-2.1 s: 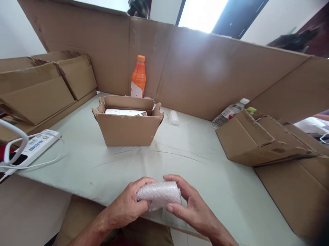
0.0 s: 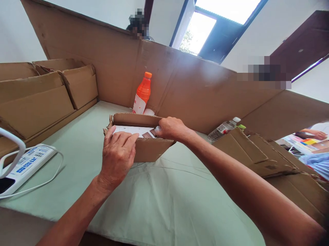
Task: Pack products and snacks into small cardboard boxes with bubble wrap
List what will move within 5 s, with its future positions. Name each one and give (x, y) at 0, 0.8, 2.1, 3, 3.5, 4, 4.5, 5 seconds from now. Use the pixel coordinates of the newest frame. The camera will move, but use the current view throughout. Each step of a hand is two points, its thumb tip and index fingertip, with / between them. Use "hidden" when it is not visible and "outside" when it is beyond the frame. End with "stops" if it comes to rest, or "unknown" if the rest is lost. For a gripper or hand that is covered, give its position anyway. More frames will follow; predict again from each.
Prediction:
cardboard box with white product: (141, 140) (139, 141) (249, 209) (307, 219) (316, 223) (283, 207) stops
left hand: (132, 141)/(138, 136) (116, 155)/(103, 135) (180, 202)/(172, 180) (178, 219)/(178, 213) (179, 219)/(179, 215) (165, 216)/(167, 209) (143, 213)/(153, 201) (74, 112)/(67, 98)
right hand: (158, 131)/(161, 129) (178, 151)/(174, 145) (245, 240)/(256, 224) (281, 241)/outside (286, 241)/outside (211, 229)/(213, 213) (154, 166)/(155, 156) (129, 168)/(124, 159)

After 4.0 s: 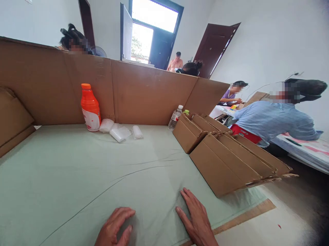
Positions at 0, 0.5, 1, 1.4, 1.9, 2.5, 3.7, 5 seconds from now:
cardboard box with red snack packets: outside outside outside outside outside (64, 163) (87, 144) (80, 149)
bubble wrap piece: (120, 133) (120, 133) (120, 133) (120, 133) (120, 133) (120, 133) (130, 137) (127, 194)
left hand: (129, 223)/(134, 213) (107, 234)/(118, 213) outside outside outside (17, 208)/outside (68, 170)/(57, 161) (46, 212)/(41, 193)
right hand: (179, 207)/(178, 192) (118, 175)/(119, 163) (85, 191)/(79, 184) (85, 189)/(79, 184) (85, 191)/(76, 186) (106, 155)/(103, 157) (127, 142)/(126, 139) (136, 212)/(128, 207)

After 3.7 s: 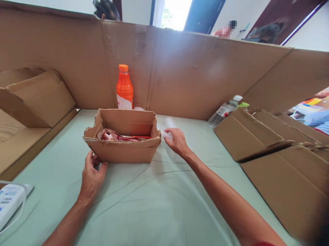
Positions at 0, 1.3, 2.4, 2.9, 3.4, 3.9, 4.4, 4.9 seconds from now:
cardboard box with red snack packets: (124, 138) (121, 145) (121, 145) (121, 145) (121, 145) (121, 145) (125, 143) (126, 138)
bubble wrap piece: (166, 133) (164, 184) (158, 183) (161, 198) (158, 195) (166, 209) (172, 116) (135, 128)
left hand: (107, 160)/(96, 149) (95, 215)/(91, 197) outside/(170, 232) outside/(168, 230) (156, 229)/(147, 201) outside/(166, 216) (106, 166)/(109, 151) (105, 170)/(87, 161)
right hand: (162, 139)/(161, 134) (182, 233)/(171, 221) outside/(177, 243) outside/(177, 245) (184, 241)/(176, 231) outside/(173, 245) (168, 136)/(173, 143) (131, 130)/(130, 133)

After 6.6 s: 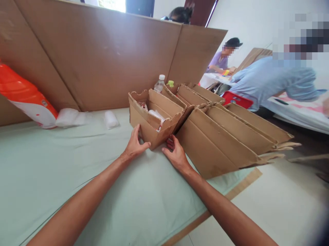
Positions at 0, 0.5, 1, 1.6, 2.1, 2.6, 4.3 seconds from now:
cardboard box with red snack packets: (156, 120) (162, 113) (157, 111) stops
left hand: (150, 143)/(140, 124) (157, 133)/(148, 116) (155, 142)/(153, 124) (48, 173)/(57, 161) outside outside unknown
right hand: (161, 147)/(168, 133) (160, 148)/(163, 133) (160, 148)/(160, 135) (140, 159)/(139, 148) unknown

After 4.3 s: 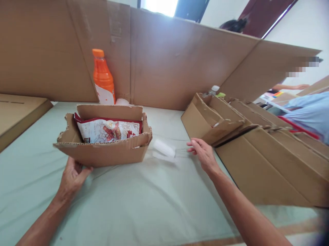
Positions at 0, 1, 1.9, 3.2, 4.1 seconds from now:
bubble wrap piece: (164, 148) (152, 193) (157, 202) (155, 200) (152, 221)
right hand: (190, 141)/(187, 142) (190, 188)/(180, 172) (178, 196)/(172, 181) (169, 223)/(163, 214) (165, 230)/(158, 221)

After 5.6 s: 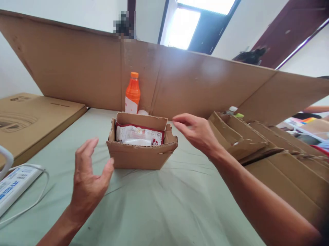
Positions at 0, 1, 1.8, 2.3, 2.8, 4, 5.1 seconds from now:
cardboard box with white product: (288, 181) (288, 181) (288, 181) (288, 181) (288, 181) (288, 181) (318, 205)
cardboard box with white and red snack bag: (141, 143) (276, 222) (280, 204) (273, 200) stops
bubble wrap piece: (138, 142) hidden hidden hidden hidden (209, 218) (193, 217)
left hand: (112, 159)/(100, 138) (228, 207)/(211, 174) (232, 224)/(234, 201) outside outside (226, 229)/(207, 209) (204, 224)/(187, 206)
right hand: (172, 127)/(170, 127) outside outside/(262, 245) outside (270, 182)/(270, 183) (304, 177)/(295, 177) outside

